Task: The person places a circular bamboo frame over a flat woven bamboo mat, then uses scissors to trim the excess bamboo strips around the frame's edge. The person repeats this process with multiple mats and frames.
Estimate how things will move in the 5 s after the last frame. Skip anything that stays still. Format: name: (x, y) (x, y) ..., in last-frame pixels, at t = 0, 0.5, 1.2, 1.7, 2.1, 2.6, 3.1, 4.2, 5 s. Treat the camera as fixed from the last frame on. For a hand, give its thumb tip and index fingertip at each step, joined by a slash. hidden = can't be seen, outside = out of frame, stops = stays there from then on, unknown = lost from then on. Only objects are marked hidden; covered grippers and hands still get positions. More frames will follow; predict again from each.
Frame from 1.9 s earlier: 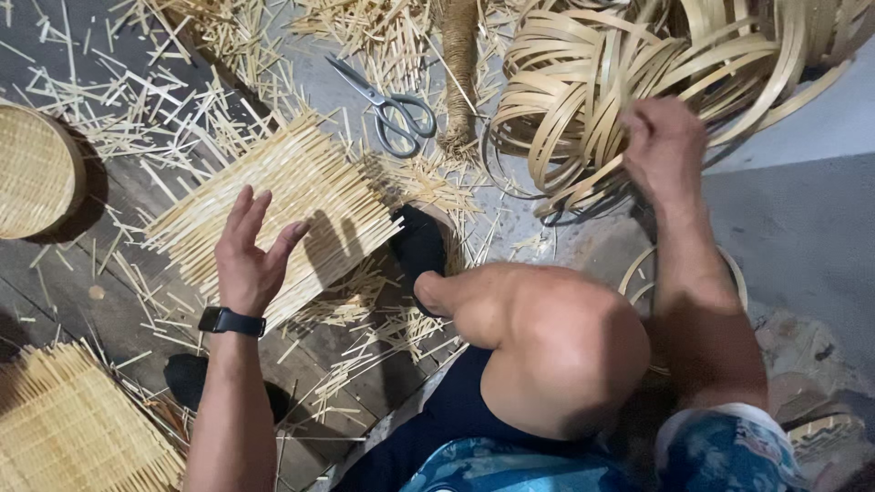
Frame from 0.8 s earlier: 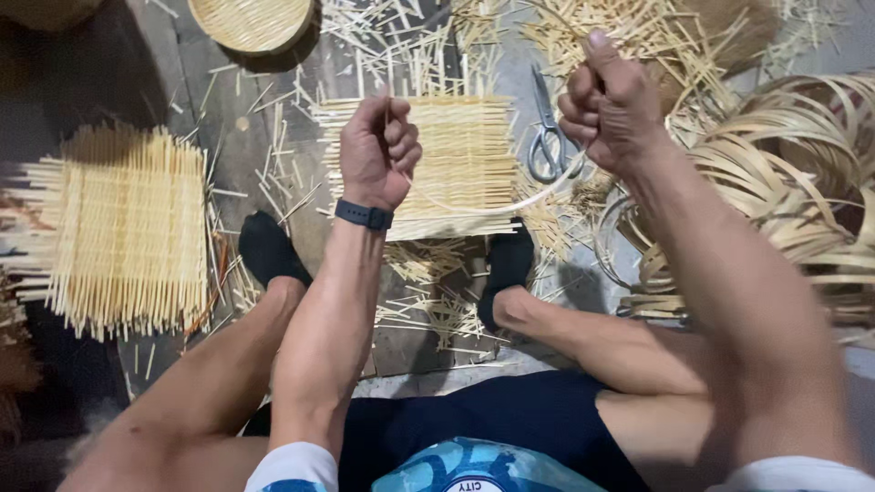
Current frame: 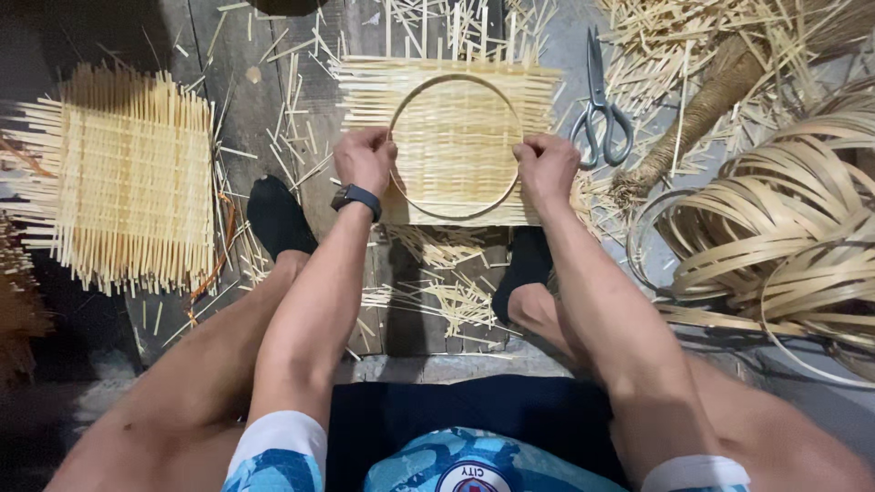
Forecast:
round bamboo hoop: (455, 146) (457, 137) (457, 137) (455, 132) (456, 128) (455, 148) (474, 71) (432, 116) (451, 130)
woven bamboo mat: (451, 141) (451, 141) (451, 141) (448, 118) (457, 111) (454, 140) (480, 51) (435, 106) (452, 120)
metal scissors: (599, 112) (599, 112) (599, 112) (599, 112) (599, 112) (599, 112) (599, 112) (551, 172) (533, 135)
round wooden mold with handle: hidden hidden hidden hidden hidden hidden (492, 77) (434, 112) (454, 126)
left hand: (389, 142)/(386, 130) (390, 136)/(383, 129) (395, 143)/(389, 135) (433, 80)/(432, 59) (447, 65)/(447, 59) (441, 66)/(431, 88) (466, 88)/(458, 62) (465, 137)/(425, 75) (473, 163)/(459, 93)
right hand: (519, 144)/(524, 139) (521, 137)/(527, 133) (523, 139)/(527, 130) (422, 213)/(431, 149) (423, 197)/(422, 144) (468, 76)/(474, 93) (669, 105)/(675, 105) (544, 190)/(563, 185) (544, 147)/(557, 138)

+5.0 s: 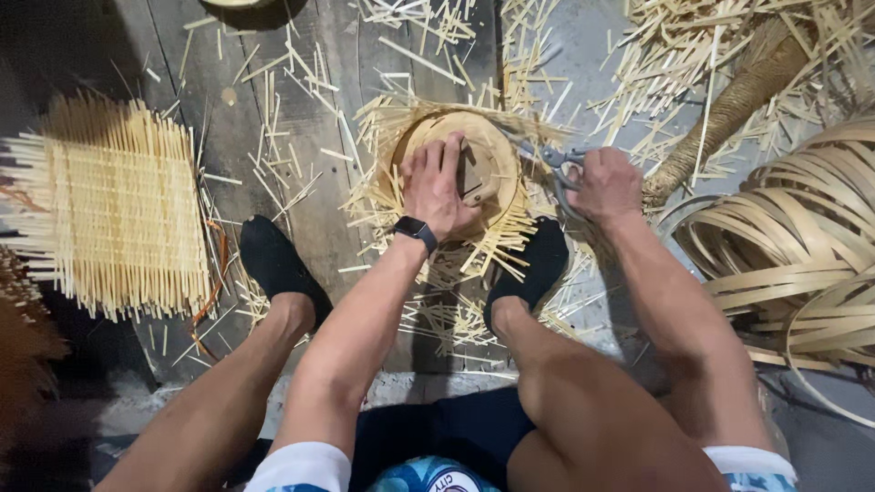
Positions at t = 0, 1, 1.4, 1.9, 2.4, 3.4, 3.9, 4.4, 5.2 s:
round bamboo hoop: (455, 174) (454, 184) (451, 186) (440, 178) (438, 185) (446, 190) (452, 198) (459, 197) (455, 204)
woven bamboo mat: (451, 174) (448, 181) (445, 184) (434, 176) (433, 178) (446, 188) (452, 199) (459, 197) (455, 205)
metal scissors: (554, 161) (530, 150) (519, 143) (522, 147) (516, 144) (505, 145) (507, 150) (632, 107) (630, 118)
round wooden mold with handle: (458, 169) (456, 183) (453, 189) (441, 180) (438, 184) (446, 190) (452, 198) (459, 198) (455, 207)
left hand: (482, 206)/(461, 136) (470, 211)/(452, 145) (444, 221)/(471, 154) (463, 216)/(419, 147) (439, 233)/(439, 152) (441, 241)/(463, 168) (429, 253)/(481, 187) (458, 169)/(427, 121) (456, 148)/(441, 125)
right hand: (567, 173)/(583, 162) (542, 145)/(551, 150) (544, 164)/(565, 144) (551, 152)/(566, 145) (544, 158)/(561, 141) (538, 143)/(547, 131) (545, 172)/(552, 151) (598, 151)/(657, 114) (505, 200)/(515, 191)

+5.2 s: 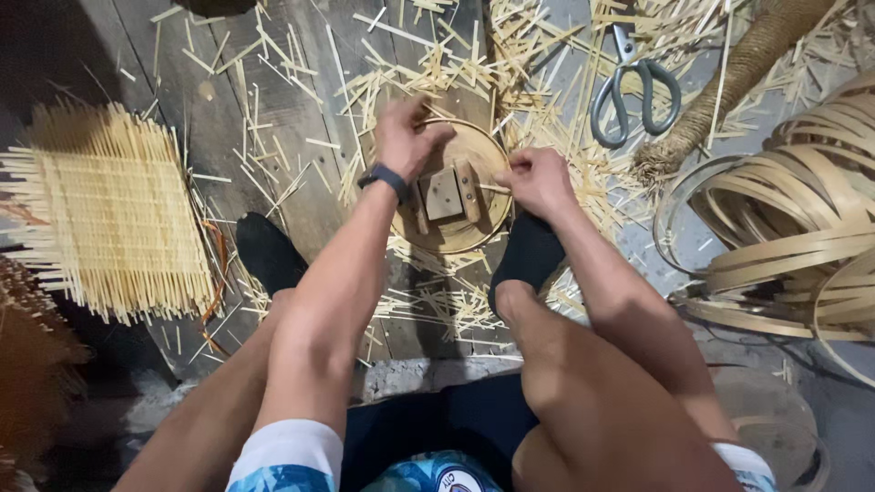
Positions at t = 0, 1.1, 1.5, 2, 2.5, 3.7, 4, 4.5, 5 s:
round bamboo hoop: (448, 186) (445, 144) (445, 145) (434, 139) (397, 146) outside outside outside outside
woven bamboo mat: (448, 186) (445, 144) (445, 144) (428, 138) (397, 146) outside outside outside outside
round wooden mold with handle: (448, 189) (439, 150) (438, 153) (451, 164) (599, 129) (571, 106) (571, 106) (489, 112) (381, 157)
left hand: (444, 126)/(426, 101) (423, 208)/(426, 206) (414, 202)/(414, 196) (398, 191)/(413, 168) (352, 133)/(337, 133) outside (231, 0)/outside (402, 97)/(400, 85) (250, 165)/(229, 157)
right hand: (501, 177)/(512, 166) (488, 187)/(485, 187) (493, 179)/(504, 189) (478, 158)/(451, 158) (579, 135)/(675, 76) (570, 138)/(653, 67) (570, 140)/(656, 67) (585, 99)/(560, 78) (489, 158)/(484, 166)

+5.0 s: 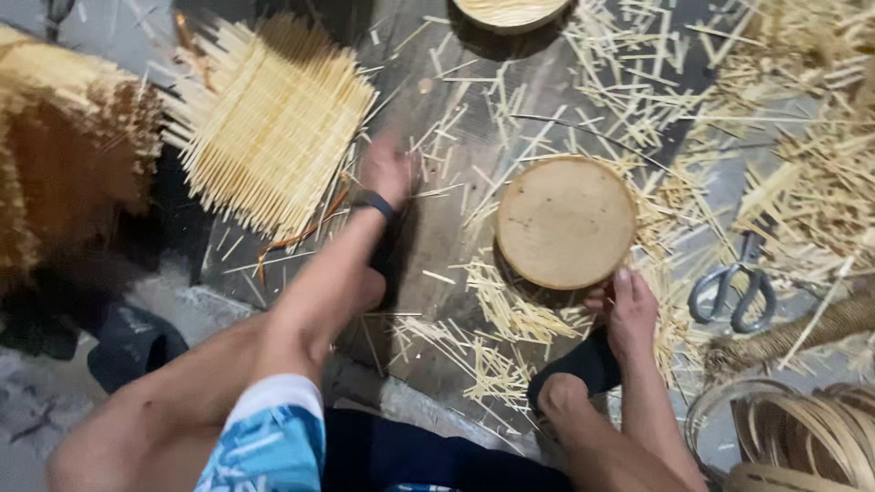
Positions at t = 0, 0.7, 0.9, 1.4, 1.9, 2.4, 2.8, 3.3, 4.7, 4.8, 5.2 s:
woven bamboo mat: (271, 123) (255, 129) (259, 127) (247, 72) (594, 229) (586, 226) (588, 220) (593, 244) stops
round bamboo hoop: hidden hidden hidden hidden hidden hidden hidden outside (668, 317) (647, 322) (612, 291)
left hand: (413, 155)/(400, 139) (307, 191)/(292, 184) (303, 187)/(291, 180) (226, 94)/(231, 73) (517, 301)/(544, 291) (538, 274)/(576, 243) (529, 285)/(572, 247) (561, 283)/(587, 222) (602, 233)/(600, 234) (577, 203)/(581, 230) (546, 187)/(528, 214)
right hand: (620, 272)/(606, 275) (608, 296)/(599, 297) (606, 295)/(598, 296) (616, 285)/(606, 286) (647, 273)/(652, 254) (642, 274)/(652, 258) (763, 351)/(785, 348) outside (863, 334)/(795, 349) (844, 323)/(776, 346) (746, 281)/(709, 301)

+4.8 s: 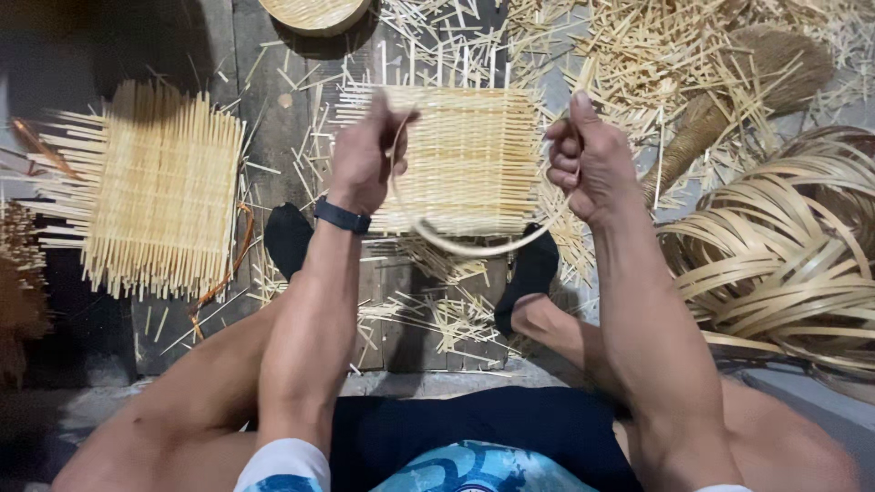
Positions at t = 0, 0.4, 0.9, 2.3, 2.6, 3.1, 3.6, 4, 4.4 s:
woven bamboo mat: (444, 161) (444, 161) (444, 161) (444, 161) (444, 161) (440, 136) (443, 152) (440, 162) (439, 161)
round bamboo hoop: (481, 167) (455, 166) (430, 164) (436, 162) (434, 161) (444, 154) (443, 157) (439, 167) (439, 167)
left hand: (386, 95)/(405, 124) (365, 103)/(363, 133) (370, 159)/(365, 148) (377, 155)/(371, 155) (383, 141)/(375, 120) (435, 86)/(434, 87) (430, 94)/(426, 103) (430, 105)/(420, 116) (418, 98)/(411, 120)
right hand: (582, 94)/(562, 137) (530, 109)/(522, 142) (488, 153)/(494, 147) (495, 162)/(499, 157) (457, 171)/(479, 129) (420, 208)/(416, 163) (454, 95)/(452, 99) (468, 103)/(467, 123) (469, 110)/(464, 133)

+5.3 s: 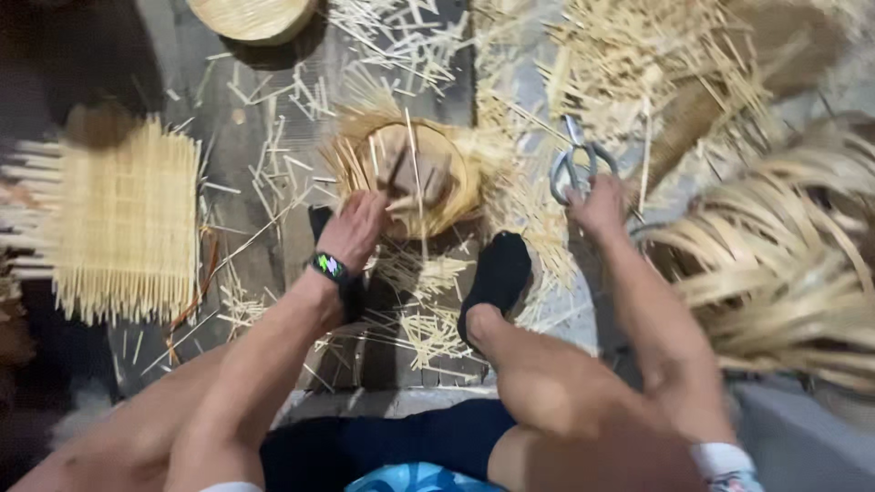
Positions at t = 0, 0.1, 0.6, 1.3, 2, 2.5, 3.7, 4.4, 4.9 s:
metal scissors: (580, 153) (583, 151) (564, 193) (511, 176) (496, 159) (507, 166) (488, 162) (497, 171) (480, 163)
round wooden mold with handle: (410, 171) (409, 166) (414, 149) (412, 165) (419, 172) (425, 177) (416, 183) (414, 186) (419, 190)
woven bamboo mat: (407, 171) (405, 167) (409, 150) (410, 161) (417, 169) (424, 181) (411, 179) (412, 182) (415, 185)
round bamboo hoop: (410, 175) (408, 169) (411, 152) (412, 167) (419, 175) (425, 179) (415, 183) (413, 186) (417, 190)
left hand: (377, 217)/(383, 196) (362, 220)/(375, 188) (432, 195)/(388, 121) (437, 205)/(394, 134) (447, 211)/(415, 142) (427, 225)/(442, 159) (437, 212)/(410, 147) (440, 209)/(410, 151) (422, 234)/(433, 163)
right hand: (571, 191)/(595, 180) (568, 187)/(604, 168) (546, 219)/(561, 231) (496, 199)/(520, 215) (513, 175)/(530, 159) (524, 174)/(536, 163) (510, 177)/(523, 153) (509, 187)/(525, 176) (507, 180)/(519, 155)

